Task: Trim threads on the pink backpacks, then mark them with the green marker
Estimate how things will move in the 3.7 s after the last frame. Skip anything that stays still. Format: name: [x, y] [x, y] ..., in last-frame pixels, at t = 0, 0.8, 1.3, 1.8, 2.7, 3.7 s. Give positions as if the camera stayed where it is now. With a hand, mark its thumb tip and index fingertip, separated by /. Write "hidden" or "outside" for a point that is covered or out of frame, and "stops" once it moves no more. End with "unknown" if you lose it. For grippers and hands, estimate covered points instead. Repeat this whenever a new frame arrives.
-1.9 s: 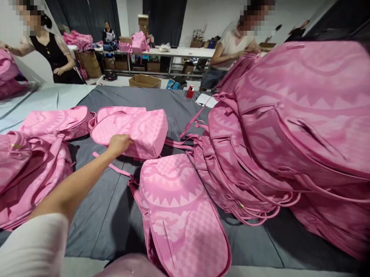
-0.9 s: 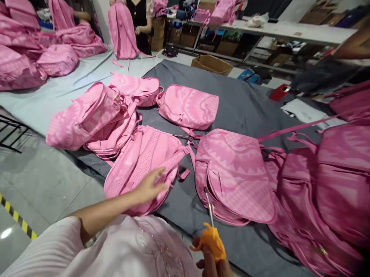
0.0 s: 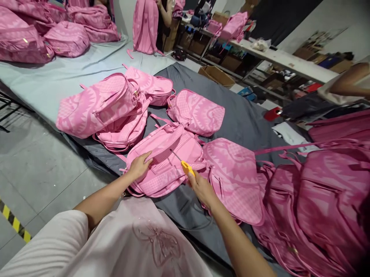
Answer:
pink patterned backpack: [165, 159] [166, 156] [170, 155] stops
yellow-handled thread trimming tool: hidden [184, 146] [217, 155] [221, 183] [181, 218] [170, 208]
left hand: [148, 160]/[148, 153] [146, 153]/[144, 154] [171, 175]/[171, 164] unknown

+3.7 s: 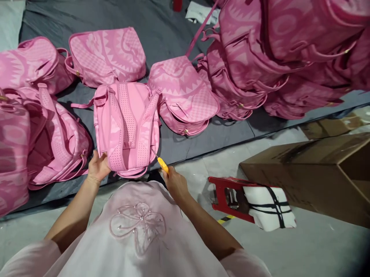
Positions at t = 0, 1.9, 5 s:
pink patterned backpack: [127, 128] [134, 121] [128, 128]
yellow-handled thread trimming tool: [163, 165] [168, 182] hidden
left hand: [95, 150]/[108, 147] [130, 150]/[125, 145] [131, 119]/[129, 127]
right hand: [164, 170]/[168, 172] [171, 188]/[172, 192] unknown

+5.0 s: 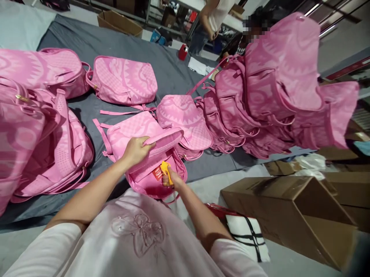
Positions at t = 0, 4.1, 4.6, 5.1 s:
pink patterned backpack: [147, 150] [200, 107] stops
pink patterned backpack: [124, 81] [132, 85] [143, 86] [130, 126]
left hand: [152, 143]/[147, 150] [131, 105]/[127, 97] [138, 85]/[132, 92] [116, 135]/[99, 131]

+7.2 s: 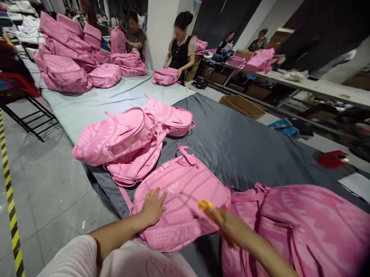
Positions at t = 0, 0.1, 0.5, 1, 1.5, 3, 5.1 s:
pink patterned backpack: [180, 202] [182, 206] [179, 202] [187, 203] [185, 198] [191, 190] [184, 205]
yellow-handled thread trimming tool: [208, 208] [226, 233] [269, 265] [274, 273] outside outside outside
left hand: [165, 208]/[166, 192] [169, 217]/[171, 200] [175, 255]/[183, 231] [191, 230]/[186, 216] [151, 183]/[155, 191] [164, 179]/[173, 191] [183, 188]/[191, 190]
right hand: [207, 209]/[205, 212] [222, 227]/[221, 230] [274, 268]/outside outside outside outside outside

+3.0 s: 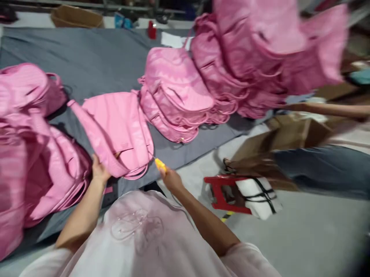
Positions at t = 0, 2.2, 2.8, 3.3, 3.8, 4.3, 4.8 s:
pink patterned backpack: [116, 132] [114, 146] [123, 146] [119, 147] [124, 147] [131, 144] [129, 143]
yellow-handled thread trimming tool: [160, 165] [158, 180] [159, 157] [160, 145] [155, 156] [149, 167] hidden
left hand: [92, 153]/[110, 148] [99, 139]/[106, 133] [113, 137]/[119, 135] [114, 134]/[110, 141] [122, 130]/[117, 137] [119, 126]/[112, 132] [118, 125]/[112, 131]
right hand: [159, 169]/[161, 170] [160, 181]/[156, 191] unknown

